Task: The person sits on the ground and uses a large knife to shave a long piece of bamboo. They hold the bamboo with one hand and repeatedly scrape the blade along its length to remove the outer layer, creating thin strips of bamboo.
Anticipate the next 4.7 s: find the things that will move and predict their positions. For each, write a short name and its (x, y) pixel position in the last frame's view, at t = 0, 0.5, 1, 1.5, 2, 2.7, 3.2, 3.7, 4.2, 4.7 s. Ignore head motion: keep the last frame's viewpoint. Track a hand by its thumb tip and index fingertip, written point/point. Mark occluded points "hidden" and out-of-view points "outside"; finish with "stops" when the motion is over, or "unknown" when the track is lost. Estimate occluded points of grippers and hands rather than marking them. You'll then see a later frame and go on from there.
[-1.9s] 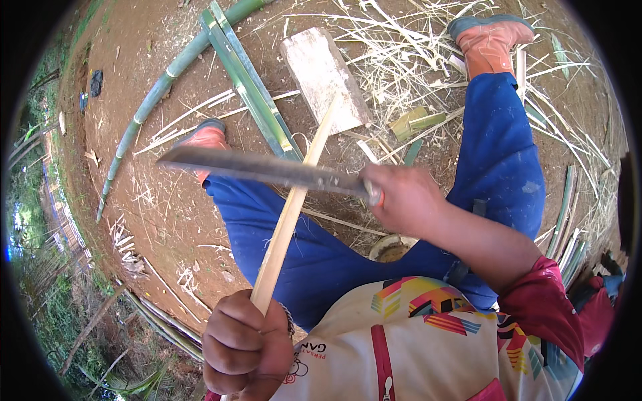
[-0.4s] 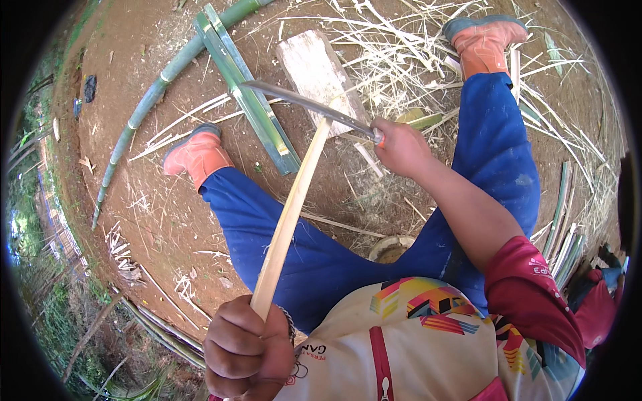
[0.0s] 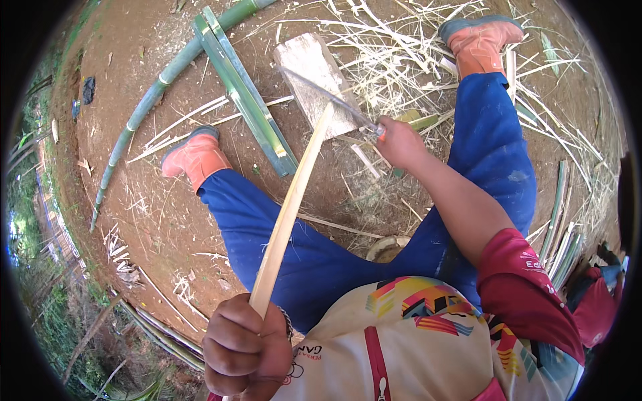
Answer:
large machete knife: (339, 103) (308, 125) (295, 191) (287, 217) (293, 223) (300, 181) (328, 115) (323, 119) (346, 99) (345, 97)
long pale bamboo strip: (285, 221) (282, 249) (293, 253) (291, 253) (292, 260) (290, 251) (293, 241) (289, 242) (294, 232) (291, 241)
left hand: outside/(252, 379) outside/(260, 369) outside/(282, 374) outside/(280, 374) outside/(282, 374) outside/(279, 374) outside/(277, 371) outside/(273, 373) stops
right hand: (383, 143)/(380, 128) (378, 166)/(373, 151) (382, 223)/(379, 209) (387, 231)/(379, 215) (394, 225)/(386, 210) (391, 186)/(382, 172) (395, 156)/(387, 141) (397, 144)/(387, 130) (400, 134)/(391, 118) (398, 134)/(393, 121)

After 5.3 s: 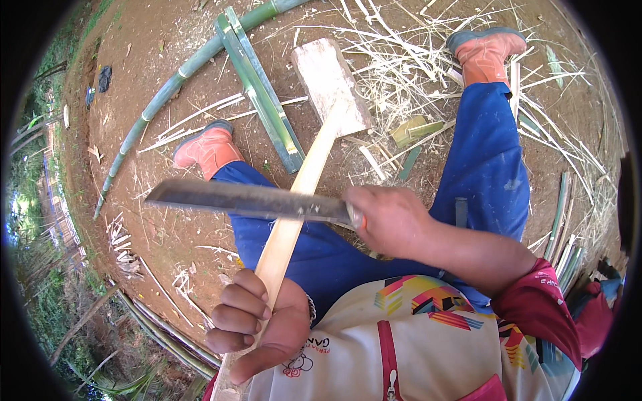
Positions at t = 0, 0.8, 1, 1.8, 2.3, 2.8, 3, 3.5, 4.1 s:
large machete knife: (273, 203) (269, 214) (284, 181) (291, 182) (294, 185) (307, 157) (312, 147) (305, 162) (313, 150)
right hand: (359, 214)/(357, 202) (358, 222)/(356, 209) (362, 218)/(360, 204) (374, 212)/(369, 196) (377, 201)/(372, 187) (380, 190)/(377, 178) (383, 185)/(379, 173) (386, 181)/(379, 166) (386, 171)/(379, 157)

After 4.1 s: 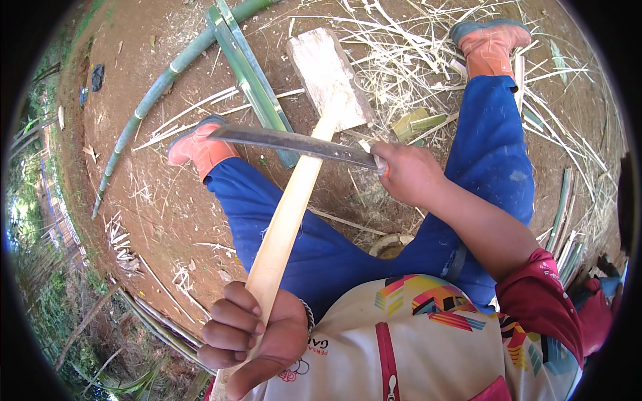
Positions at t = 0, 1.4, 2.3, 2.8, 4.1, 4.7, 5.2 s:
large machete knife: (311, 146) (333, 112) (338, 104) (337, 104) (313, 134) (327, 112) (346, 104)
long pale bamboo strip: (283, 229) (286, 216) stops
left hand: (234, 398)/(246, 357) (225, 395)/(240, 354) (226, 395)/(243, 357) (224, 391)/(244, 354) (223, 391)/(243, 357) (226, 389)/(247, 355) (223, 385)/(246, 353)
right hand: (388, 167)/(381, 153) (398, 143)/(388, 126) (392, 141)/(385, 126) (394, 141)/(386, 127) (385, 148)/(377, 137) (388, 148)/(383, 136) (397, 141)/(391, 128)

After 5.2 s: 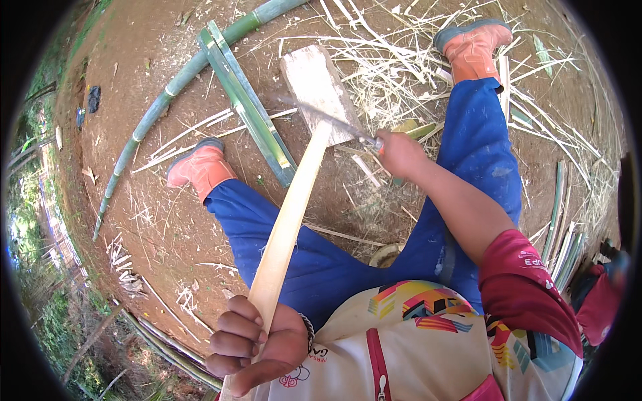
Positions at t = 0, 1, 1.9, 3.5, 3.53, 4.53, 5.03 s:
large machete knife: (336, 121) (337, 120) (274, 223) (297, 169) (302, 160) (302, 154) (308, 146)
long pale bamboo strip: (284, 233) (283, 240) (278, 261) (281, 251) (281, 251) (281, 244) (282, 241)
left hand: (232, 393)/(252, 363) outside/(247, 360) outside/(258, 358) outside/(260, 358) outside/(261, 359) outside/(256, 357) outside/(256, 356)
right hand: (387, 153)/(381, 141) (386, 158)/(383, 145) (360, 236)/(357, 223) (373, 197)/(364, 182) (376, 187)/(368, 173) (374, 173)/(366, 161) (375, 168)/(367, 156)

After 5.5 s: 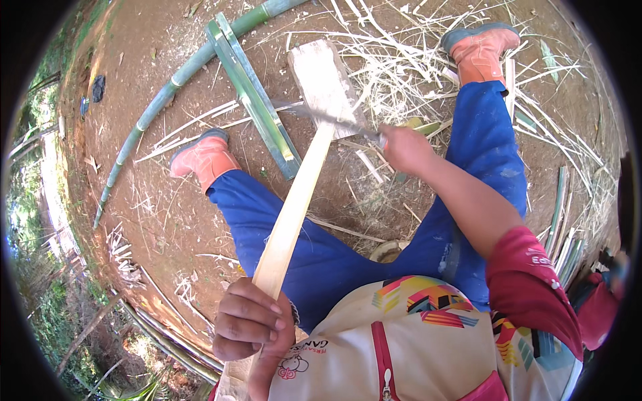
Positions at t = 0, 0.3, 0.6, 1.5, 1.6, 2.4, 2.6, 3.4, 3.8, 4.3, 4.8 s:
large machete knife: (336, 121) (307, 154) (324, 136) (324, 138) (324, 142) (325, 133) (301, 156) (283, 191) (290, 173) (294, 168) (284, 182)
left hand: (264, 397)/(255, 345) (263, 398)/(254, 345) (265, 397)/(256, 344) (259, 398)/(254, 345) (259, 397)/(254, 344) (257, 395)/(250, 342) (259, 396)/(253, 344) (252, 388)/(255, 345) unknown
right hand: (389, 149)/(384, 139) (382, 157)/(377, 147) (389, 150)/(380, 142) (389, 156)/(381, 145) (387, 154)/(379, 144) (388, 163)/(381, 148) (375, 182)/(369, 170) (361, 208)/(355, 193) (368, 197)/(364, 184) (368, 191)/(364, 180) (363, 187)/(356, 175)

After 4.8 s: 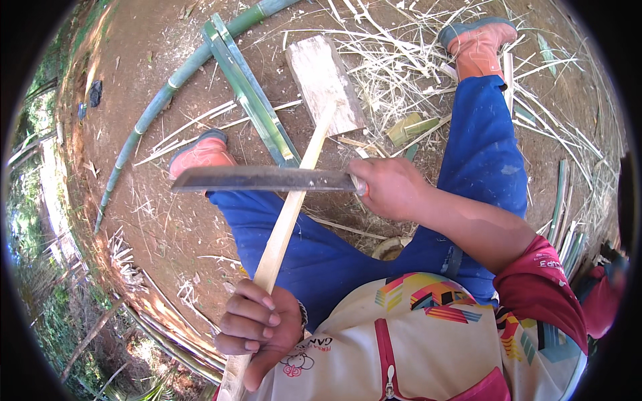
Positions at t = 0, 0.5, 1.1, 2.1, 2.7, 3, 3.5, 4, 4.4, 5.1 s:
large machete knife: (286, 179) (307, 142) (323, 120) (307, 156) (278, 188) (288, 165) (285, 172) (298, 141) (316, 117) (335, 101)
left hand: (249, 388)/(253, 346) (249, 390)/(253, 347) (245, 391)/(251, 347) (246, 387)/(252, 344) (236, 377)/(245, 343) stops
right hand: (365, 183)/(359, 172) (376, 159)/(370, 147) (382, 145)/(374, 132) (381, 172)/(371, 159) (359, 198)/(351, 184) (366, 188)/(359, 173) (367, 178)/(359, 167) (371, 156)/(359, 141) (378, 141)/(368, 128) (390, 129)/(381, 114)

